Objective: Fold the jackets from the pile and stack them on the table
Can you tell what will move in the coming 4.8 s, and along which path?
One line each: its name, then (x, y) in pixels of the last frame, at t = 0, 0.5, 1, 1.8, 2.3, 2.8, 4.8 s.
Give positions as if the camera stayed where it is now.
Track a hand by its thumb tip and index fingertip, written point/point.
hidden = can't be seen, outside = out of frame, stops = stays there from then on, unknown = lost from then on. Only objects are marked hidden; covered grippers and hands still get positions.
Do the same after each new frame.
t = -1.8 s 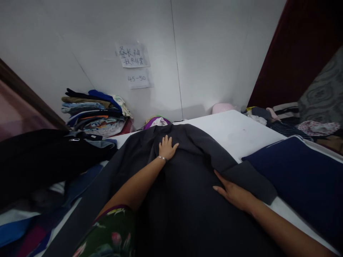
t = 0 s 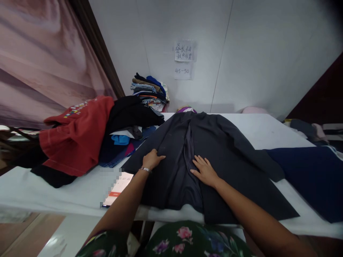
dark gray suit jacket: (196, 148) (195, 149) (194, 149) (194, 151) (194, 152) (192, 148) (200, 155)
left hand: (164, 156)/(157, 153) (168, 150)/(167, 148) (159, 160)/(155, 157) (170, 160)/(172, 158) (165, 154)/(161, 158) (155, 159)/(155, 158) (198, 124)/(197, 124)
right hand: (191, 170)/(191, 161) (179, 161)/(177, 155) (176, 169)/(174, 163) (206, 158)/(205, 153) (201, 164)/(200, 154) (196, 171)/(192, 159) (205, 158)/(206, 145)

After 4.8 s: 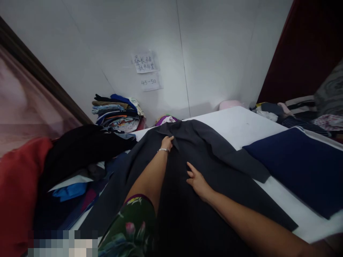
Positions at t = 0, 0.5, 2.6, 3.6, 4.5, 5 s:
dark gray suit jacket: (182, 175) (182, 173) (184, 171) (183, 173) (186, 183) (186, 183)
left hand: (174, 137)/(174, 137) (177, 138)/(177, 139) (203, 130)/(201, 130) (221, 189)/(212, 170) outside/(199, 245) outside
right hand: (185, 182)/(186, 162) (192, 179)/(193, 161) (254, 174)/(247, 172) (257, 198)/(254, 181) (221, 212)/(215, 195) (200, 186)/(195, 174)

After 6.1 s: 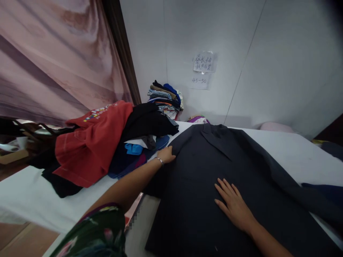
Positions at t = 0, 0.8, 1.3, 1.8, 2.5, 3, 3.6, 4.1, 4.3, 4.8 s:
dark gray suit jacket: (213, 180) (215, 179) (211, 177) (211, 177) (212, 174) (210, 173) (209, 171) (210, 171) (211, 171) (212, 170)
left hand: (174, 151)/(171, 147) (167, 136)/(168, 135) (194, 151)/(188, 144) (214, 155)/(209, 147) (222, 166)/(217, 156) unknown

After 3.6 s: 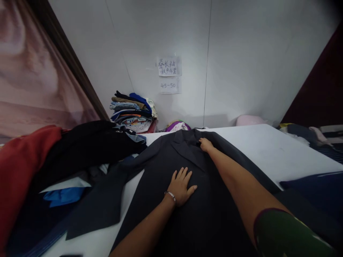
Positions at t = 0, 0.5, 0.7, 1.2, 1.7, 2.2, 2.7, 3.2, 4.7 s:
dark gray suit jacket: (190, 189) (191, 189) (191, 190) (191, 190) (193, 192) (192, 190) (191, 189) (198, 204) (213, 223)
right hand: (198, 144)/(197, 141) (194, 143)/(191, 140) (198, 139)/(195, 138) (200, 142)/(197, 138) (200, 155)/(197, 154) (195, 157)/(194, 151) (195, 156)/(194, 152) (206, 168)/(206, 161) outside

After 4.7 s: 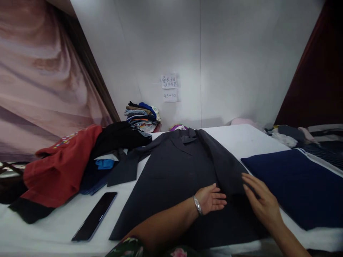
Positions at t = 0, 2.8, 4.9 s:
dark gray suit jacket: (188, 175) (177, 177) (176, 167)
left hand: (213, 184)/(219, 191) (149, 168)/(149, 169) unknown
right hand: (244, 189)/(238, 179) (206, 186)/(206, 174) (188, 151)/(191, 148)

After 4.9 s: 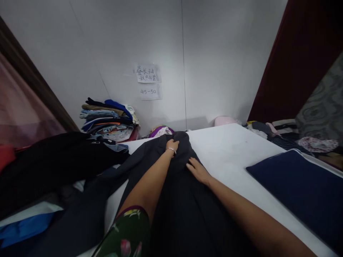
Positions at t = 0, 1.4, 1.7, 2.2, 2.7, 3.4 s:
dark gray suit jacket: (171, 189) (173, 220) (180, 248) (182, 230) (178, 206) (172, 194)
right hand: (187, 165)/(188, 159) (227, 248)/(218, 225) (253, 234)/(225, 219) outside/(237, 234) outside/(240, 223) (217, 248)/(208, 219)

